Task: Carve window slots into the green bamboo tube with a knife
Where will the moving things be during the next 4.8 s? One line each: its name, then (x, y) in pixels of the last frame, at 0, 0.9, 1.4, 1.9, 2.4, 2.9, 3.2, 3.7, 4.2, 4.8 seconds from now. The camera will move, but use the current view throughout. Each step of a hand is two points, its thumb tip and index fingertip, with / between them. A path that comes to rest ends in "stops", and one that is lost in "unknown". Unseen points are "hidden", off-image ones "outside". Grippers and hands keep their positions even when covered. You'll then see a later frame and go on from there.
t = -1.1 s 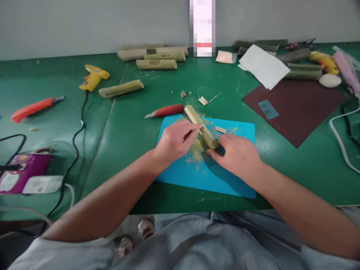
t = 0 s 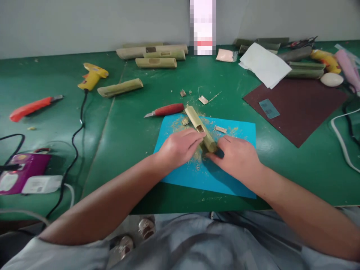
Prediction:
small thin scraping blade: (201, 138) (204, 134) (205, 134) (202, 129) (198, 125) (195, 120) (183, 115) (193, 122) (184, 118) (183, 118)
left hand: (202, 139)/(207, 135) (203, 136)/(209, 133) (205, 138)/(211, 133) (210, 144)/(214, 142) (210, 145)/(214, 142) (194, 123)/(199, 118) (184, 116)/(189, 112) (194, 127)/(199, 126) (191, 125)/(195, 126) (187, 122)/(192, 122)
right hand: (210, 152)/(220, 150) (210, 150)/(220, 148) (211, 148)/(220, 147) (213, 148)/(220, 147) (212, 148)/(220, 147) (213, 146)/(221, 142) (215, 145)/(221, 139) (215, 146)/(223, 145) stops

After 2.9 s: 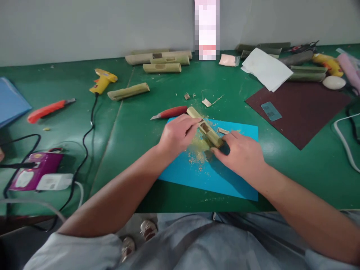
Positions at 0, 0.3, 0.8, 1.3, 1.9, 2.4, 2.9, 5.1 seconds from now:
green bamboo tube with window slot: (206, 129) (203, 131) (203, 131) (202, 132) (201, 133) stops
small thin scraping blade: (199, 122) (187, 118) (197, 124) (188, 121) (188, 120) (191, 124) (206, 139) (184, 121)
left hand: (198, 125)/(203, 121) (189, 118)/(193, 115) (198, 129)/(202, 128) (195, 127)/(198, 128) (191, 124)/(195, 124) (194, 127)/(198, 126) (201, 137)/(206, 134) (187, 122)/(190, 122)

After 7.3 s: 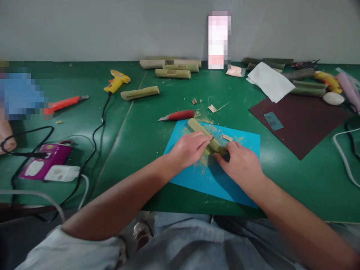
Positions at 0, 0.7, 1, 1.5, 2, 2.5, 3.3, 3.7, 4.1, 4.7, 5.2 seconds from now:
small thin scraping blade: (209, 140) (196, 124) (197, 124) (202, 131) (206, 135) (197, 124) (197, 126) (197, 126) (195, 124) (201, 133) (196, 126)
left hand: (202, 133)/(206, 133) (198, 129)/(201, 128) stops
right hand: (219, 152)/(226, 151) (219, 151)/(227, 151) (220, 149)/(227, 151) (221, 149)/(227, 151) (220, 149)/(227, 151) (221, 149)/(225, 150) (220, 151)/(226, 150) (221, 150)/(225, 150) (220, 151)/(225, 150) (221, 151)/(222, 145) (221, 151)/(223, 148)

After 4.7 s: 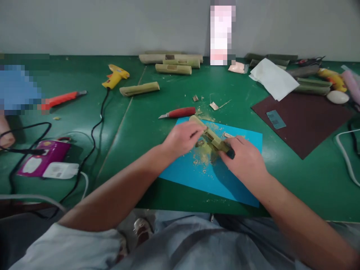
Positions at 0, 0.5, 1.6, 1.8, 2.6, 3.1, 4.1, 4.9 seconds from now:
small thin scraping blade: (203, 130) (198, 124) (198, 125) (194, 114) (194, 116) (197, 120) (201, 130) (192, 115)

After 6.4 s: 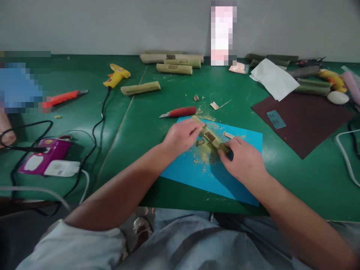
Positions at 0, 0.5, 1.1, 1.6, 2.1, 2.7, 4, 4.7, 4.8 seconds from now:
small thin scraping blade: (201, 127) (206, 136) (203, 131) (205, 136) (198, 125) (197, 125) (200, 130) (199, 127) (194, 119)

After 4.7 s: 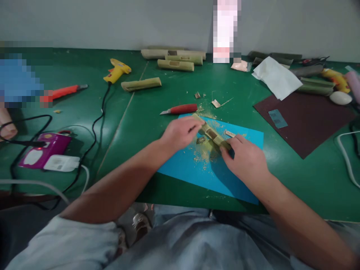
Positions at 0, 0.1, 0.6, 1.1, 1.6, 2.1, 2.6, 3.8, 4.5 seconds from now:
small thin scraping blade: (200, 124) (195, 117) (200, 124) (196, 121) (196, 119) (202, 127) (205, 133) (204, 131) (194, 113)

